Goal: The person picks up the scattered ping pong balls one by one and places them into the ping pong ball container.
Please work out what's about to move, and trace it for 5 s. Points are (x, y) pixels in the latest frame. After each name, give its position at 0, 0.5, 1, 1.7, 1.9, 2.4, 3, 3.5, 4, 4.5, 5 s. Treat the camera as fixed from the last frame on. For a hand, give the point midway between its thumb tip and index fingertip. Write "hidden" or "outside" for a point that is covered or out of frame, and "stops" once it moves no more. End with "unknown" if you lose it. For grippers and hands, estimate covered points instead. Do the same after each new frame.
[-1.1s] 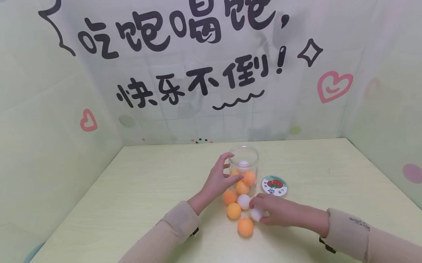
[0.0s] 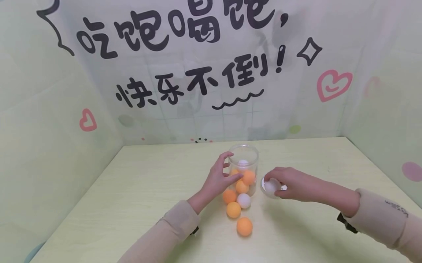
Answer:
white ping pong ball: (272, 187) (273, 171) (271, 156) (260, 150) (257, 149) (252, 151) (237, 174) stops
right hand: (264, 188) (264, 175) (262, 160) (252, 152) (249, 150) (244, 152) (244, 155) (244, 157) (242, 160) stops

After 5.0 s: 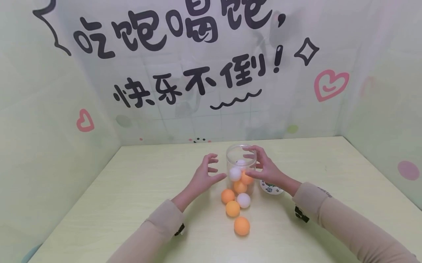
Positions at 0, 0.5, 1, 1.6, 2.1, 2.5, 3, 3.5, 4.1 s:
orange ping pong ball: (228, 197) (228, 197) (228, 196) (224, 192) (221, 189) (218, 183) (215, 171) (214, 158) (219, 145)
left hand: (217, 165) (221, 190) (224, 193) (221, 192) (218, 189) (216, 182) (213, 169) (211, 157) (217, 143)

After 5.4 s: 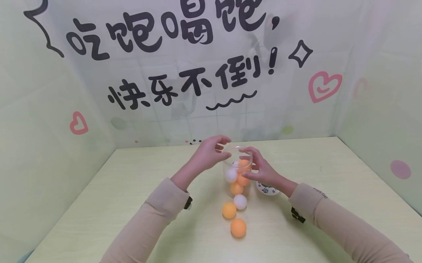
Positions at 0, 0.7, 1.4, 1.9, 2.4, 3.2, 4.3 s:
yellow-orange ping pong ball: (229, 210) (229, 210) (229, 210) (233, 205) (232, 205) (225, 198) (220, 177)
left hand: (225, 148) (219, 164) (229, 197) (231, 203) (230, 203) (224, 196) (218, 176)

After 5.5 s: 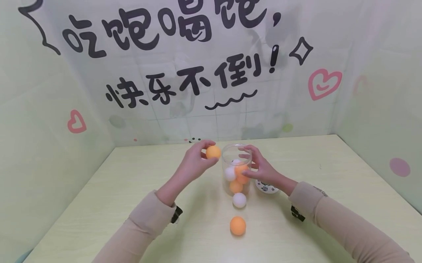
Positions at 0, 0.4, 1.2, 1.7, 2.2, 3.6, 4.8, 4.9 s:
yellow-orange ping pong ball: (213, 153) (218, 148) (231, 144) (232, 147) (229, 162) stops
orange ping pong ball: (238, 226) (238, 226) (238, 226) (238, 226) (238, 226) (237, 232) (233, 236) (233, 236)
left hand: (211, 152) (214, 146) (228, 143) (228, 143) (227, 145) (234, 235) (227, 240) (226, 239)

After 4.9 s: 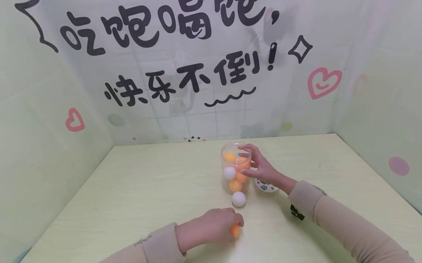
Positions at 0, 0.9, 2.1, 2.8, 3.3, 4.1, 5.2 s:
orange ping pong ball: (235, 231) (222, 199) (220, 159) (226, 146) (235, 161) stops
left hand: (229, 233) (221, 202) (220, 158) (225, 145) (228, 145) (224, 170) (232, 201)

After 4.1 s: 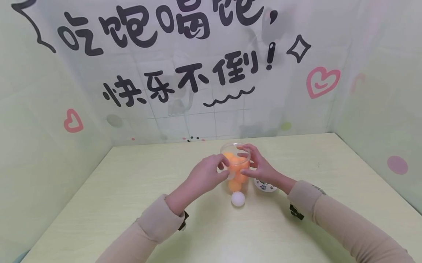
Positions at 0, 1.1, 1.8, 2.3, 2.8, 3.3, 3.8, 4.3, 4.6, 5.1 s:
white ping pong ball: (238, 199) (235, 199) (235, 199) (232, 192) (229, 186) (225, 179) (220, 162) (218, 147) (222, 142) (230, 138)
left hand: (223, 170) (231, 201) (231, 198) unknown

